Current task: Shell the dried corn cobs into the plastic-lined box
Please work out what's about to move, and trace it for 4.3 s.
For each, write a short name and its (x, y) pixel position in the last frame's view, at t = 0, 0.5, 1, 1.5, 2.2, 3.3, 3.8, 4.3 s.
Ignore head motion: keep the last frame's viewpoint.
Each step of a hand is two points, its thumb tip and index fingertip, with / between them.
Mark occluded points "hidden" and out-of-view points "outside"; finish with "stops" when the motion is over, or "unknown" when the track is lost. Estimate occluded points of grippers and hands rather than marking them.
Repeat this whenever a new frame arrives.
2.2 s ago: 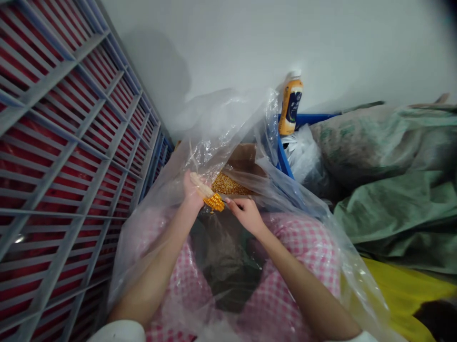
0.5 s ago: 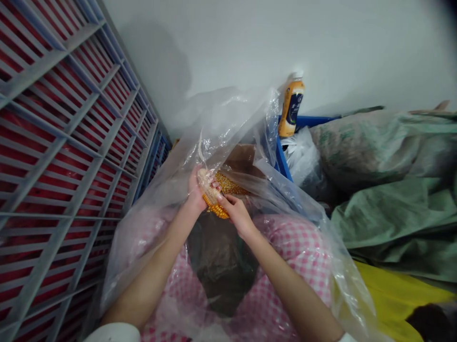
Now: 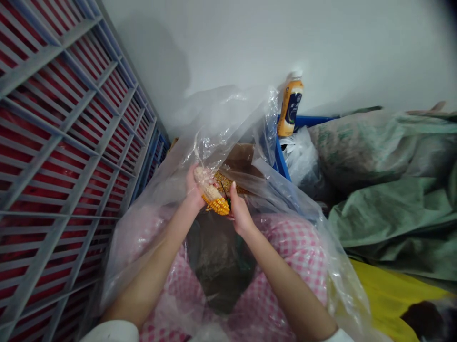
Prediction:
dried corn cob: (212, 192) (211, 192) (207, 188) (211, 192) (211, 194) hidden (209, 192) (220, 204)
thin metal shelling tool: hidden hidden hidden hidden hidden hidden (240, 183) (227, 181)
right hand: (231, 182)/(221, 202) (221, 187)/(218, 206) (220, 190)/(217, 206) (222, 190)/(222, 213) (226, 191)/(222, 216) (224, 192)/(221, 215) (236, 184)/(233, 196) (228, 186)/(228, 190)

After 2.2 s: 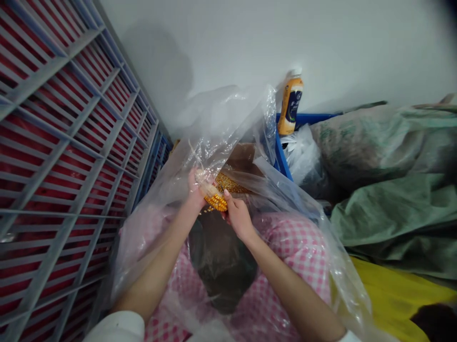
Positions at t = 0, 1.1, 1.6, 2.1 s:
dried corn cob: (211, 193) hidden (208, 191) (219, 203)
thin metal shelling tool: hidden hidden (239, 182) (227, 180)
right hand: (225, 190)/(222, 215) (223, 191)/(221, 214) (236, 183)/(233, 195) (227, 185)/(227, 189)

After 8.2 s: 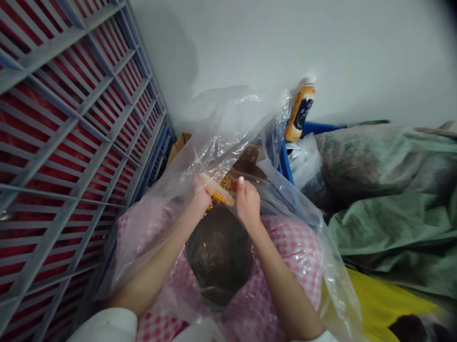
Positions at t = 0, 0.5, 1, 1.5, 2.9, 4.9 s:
right hand: (240, 177)/(229, 192) (234, 180)/(227, 206) (236, 179)/(218, 196) (231, 182)/(216, 210) (225, 185)/(216, 204) (230, 182)/(223, 202)

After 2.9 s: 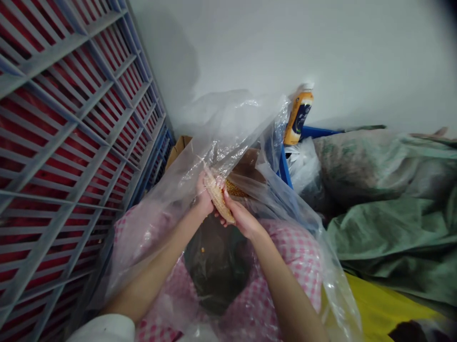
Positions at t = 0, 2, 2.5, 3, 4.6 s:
dried corn cob: (218, 197) (220, 200) (220, 201) hidden (244, 194)
left hand: (204, 170)/(210, 182) (209, 171)/(219, 176) (209, 168)/(216, 181) unknown
right hand: (224, 190)/(215, 208) (230, 187)/(222, 207) (232, 183)/(223, 206) (239, 183)/(229, 205) (263, 179)/(243, 182)

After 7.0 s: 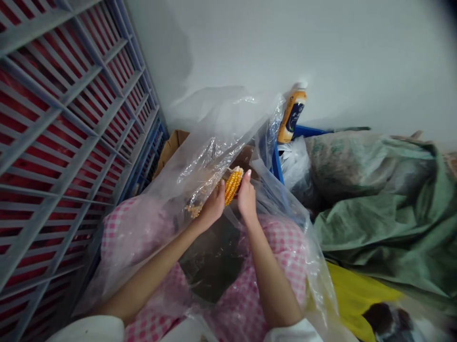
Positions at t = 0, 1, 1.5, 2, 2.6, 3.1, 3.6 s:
dried corn cob: (232, 186) (229, 188) (229, 182) (227, 185) (229, 186) (228, 189) (243, 195)
left hand: (224, 181)/(231, 185) (217, 181)/(227, 181) (223, 183)/(232, 184) (219, 185)/(229, 186) (220, 184)/(232, 193) (218, 179)/(228, 179) (238, 195)/(233, 211)

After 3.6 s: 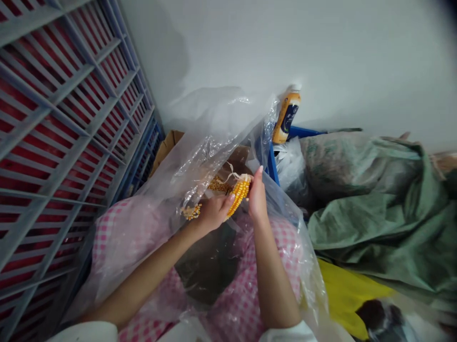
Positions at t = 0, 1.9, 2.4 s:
dried corn cob: (238, 196) (231, 196) (224, 189)
left hand: (233, 196)/(229, 211) (228, 192)/(226, 208) (220, 179)/(230, 186)
right hand: (259, 168)/(241, 187) (246, 169)/(236, 190) (254, 168)/(236, 182)

